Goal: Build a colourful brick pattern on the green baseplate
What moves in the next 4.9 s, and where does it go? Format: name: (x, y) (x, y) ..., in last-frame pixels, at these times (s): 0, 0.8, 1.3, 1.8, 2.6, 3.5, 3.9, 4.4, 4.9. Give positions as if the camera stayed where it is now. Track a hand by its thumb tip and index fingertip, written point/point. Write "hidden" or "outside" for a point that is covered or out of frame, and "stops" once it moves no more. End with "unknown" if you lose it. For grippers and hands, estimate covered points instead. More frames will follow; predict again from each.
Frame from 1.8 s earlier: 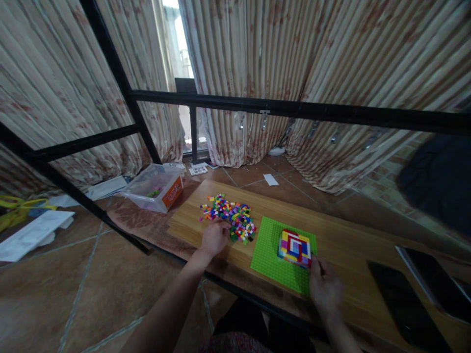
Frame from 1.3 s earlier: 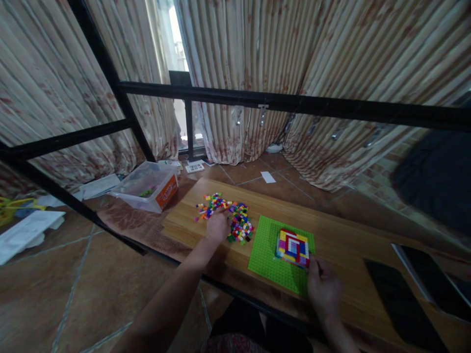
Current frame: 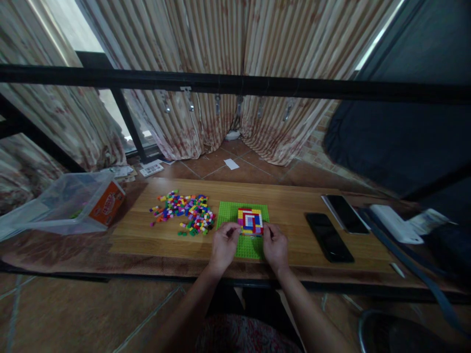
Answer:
left hand: (239, 229)/(242, 230) (240, 228)/(241, 230) (210, 234)/(211, 229) (209, 230)/(210, 227) (201, 239)/(203, 229) (206, 230)/(210, 229) (246, 230)/(249, 231) (247, 228)/(251, 230) (244, 229)/(245, 226)

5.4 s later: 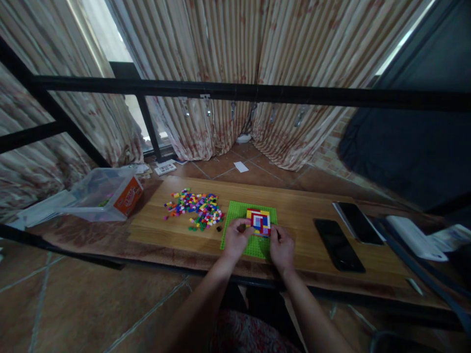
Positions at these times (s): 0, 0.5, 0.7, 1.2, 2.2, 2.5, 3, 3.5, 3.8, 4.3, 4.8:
small blue brick: hidden hidden hidden hidden hidden (213, 230) (260, 249) (259, 226) (259, 227) (261, 228) (263, 225)
left hand: (251, 229)/(251, 224) (196, 240)/(198, 236) (177, 230)/(182, 225) (177, 224)/(182, 222) stops
right hand: (273, 227)/(268, 229) (273, 229)/(270, 229) (275, 228)/(273, 227) (197, 224)/(193, 218) (208, 230)/(204, 230) (213, 234)/(210, 231) (260, 251)/(259, 246) (259, 230)/(258, 229) (258, 230)/(257, 230) (259, 230)/(260, 227) (260, 223)/(267, 215)

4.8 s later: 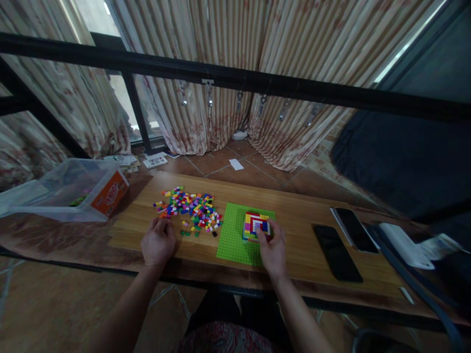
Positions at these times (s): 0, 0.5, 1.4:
left hand: (170, 224)/(171, 224) (169, 226)/(172, 225) (167, 235)/(171, 229)
right hand: (260, 229)/(268, 220) (258, 232)/(263, 222) (329, 257)/(342, 252)

